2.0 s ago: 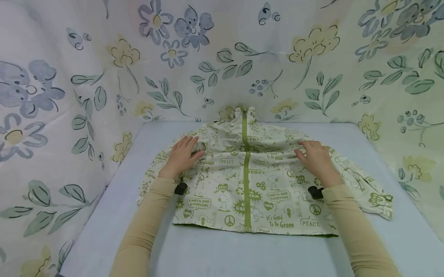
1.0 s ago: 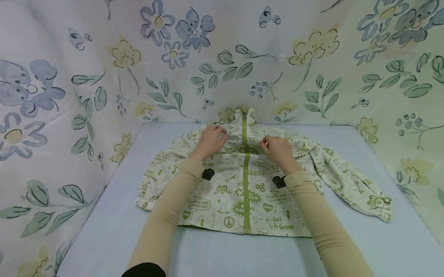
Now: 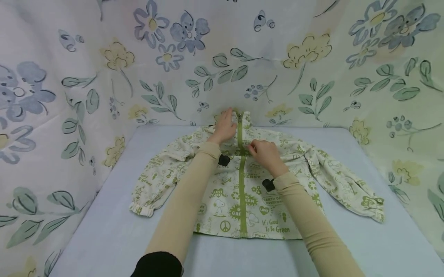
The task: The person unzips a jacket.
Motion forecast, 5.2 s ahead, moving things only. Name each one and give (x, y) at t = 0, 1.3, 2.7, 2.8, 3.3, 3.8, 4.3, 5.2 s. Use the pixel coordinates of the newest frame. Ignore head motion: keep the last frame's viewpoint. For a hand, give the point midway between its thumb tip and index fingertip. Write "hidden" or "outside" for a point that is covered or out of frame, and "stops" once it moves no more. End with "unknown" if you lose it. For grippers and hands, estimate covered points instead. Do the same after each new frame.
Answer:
left hand: (233, 114) (240, 129) (239, 131) (240, 131) (240, 129) (238, 126) (236, 124) (230, 117)
right hand: (250, 148) (244, 140) (243, 137) (243, 136) (243, 133) (241, 136) (241, 136) (241, 141)

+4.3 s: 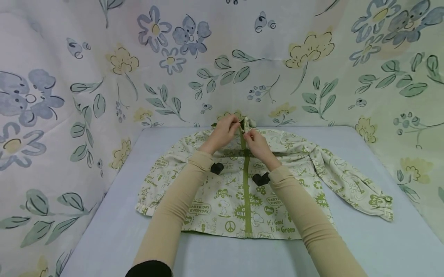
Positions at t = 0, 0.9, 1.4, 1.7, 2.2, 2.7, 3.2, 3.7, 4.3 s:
left hand: (239, 124) (233, 118) (231, 115) (229, 113) (225, 111) (223, 109) (220, 109) (218, 108) (215, 108)
right hand: (244, 136) (244, 141) (244, 142) (244, 142) (245, 144) (246, 145) (246, 147) stops

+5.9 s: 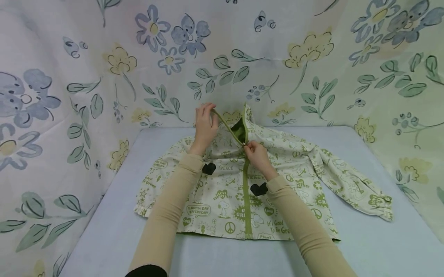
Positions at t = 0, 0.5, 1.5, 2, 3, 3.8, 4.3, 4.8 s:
left hand: (216, 109) (244, 139) (242, 134) (241, 132) (234, 125) (231, 122) (229, 121) (226, 119)
right hand: (246, 149) (246, 147) (247, 142) (247, 144) (247, 151) (247, 154) (247, 157) (246, 160)

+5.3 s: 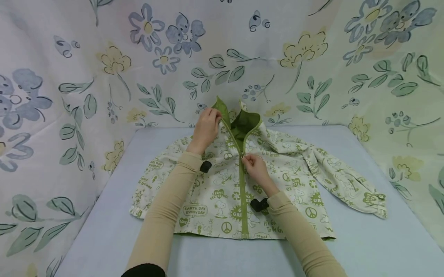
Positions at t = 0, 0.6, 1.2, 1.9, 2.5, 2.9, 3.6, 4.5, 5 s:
left hand: (220, 116) (219, 115) (219, 116) (243, 145) (240, 157) (239, 158) (237, 152) (233, 150) (232, 148)
right hand: (242, 162) (243, 169) (243, 172) (244, 170) (246, 170) (245, 170) (243, 171) (243, 179) (244, 180)

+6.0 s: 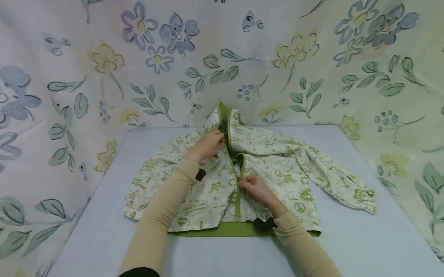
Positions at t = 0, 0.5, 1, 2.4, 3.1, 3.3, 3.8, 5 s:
left hand: (223, 145) (221, 143) (219, 142) (217, 140) (230, 153) (237, 165) (240, 177) (235, 172)
right hand: (241, 187) (241, 188) (240, 189) (238, 197) (241, 194) stops

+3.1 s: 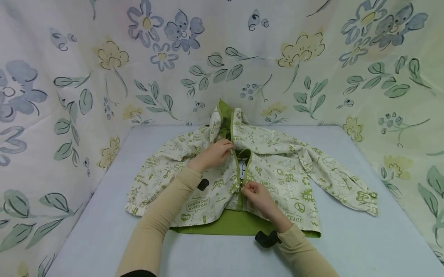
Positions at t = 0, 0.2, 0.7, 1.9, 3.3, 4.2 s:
left hand: (233, 152) (239, 164) (242, 176) (237, 171) (234, 162) (229, 155)

